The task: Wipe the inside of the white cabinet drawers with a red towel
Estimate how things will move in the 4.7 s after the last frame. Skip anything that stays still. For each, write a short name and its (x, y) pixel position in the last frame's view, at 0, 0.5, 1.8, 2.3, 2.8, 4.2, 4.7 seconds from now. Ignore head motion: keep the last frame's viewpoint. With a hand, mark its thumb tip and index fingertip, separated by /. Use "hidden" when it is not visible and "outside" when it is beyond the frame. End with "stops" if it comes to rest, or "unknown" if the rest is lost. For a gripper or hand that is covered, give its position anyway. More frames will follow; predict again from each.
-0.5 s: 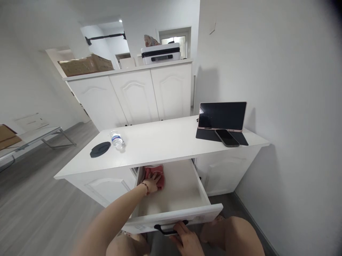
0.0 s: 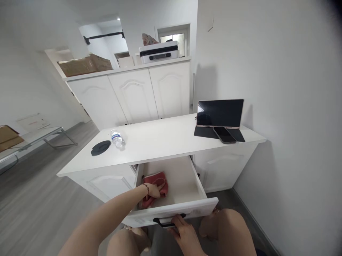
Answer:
red towel with white lettering: (154, 188) (175, 195) hidden (143, 184) (119, 241) hidden (135, 230)
left hand: (158, 199)/(164, 183) (181, 211)/(189, 209) unknown
right hand: (174, 228)/(170, 226) (174, 229)/(169, 226) (174, 228)/(170, 225) (177, 233)/(173, 222) (218, 220)/(215, 201) (215, 203)/(207, 199) (214, 204)/(206, 200)

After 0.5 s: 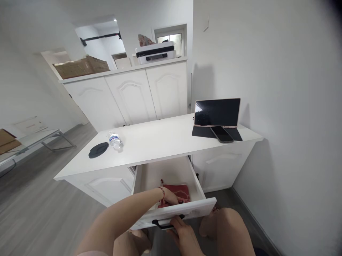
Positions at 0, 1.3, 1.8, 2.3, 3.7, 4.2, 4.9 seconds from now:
red towel with white lettering: (174, 196) hidden (141, 186) (117, 244) hidden (134, 233) (142, 222)
right hand: (173, 230)/(168, 227) (173, 229)/(169, 227) (176, 234)/(172, 224) (216, 220)/(213, 201) (213, 203)/(205, 200) stops

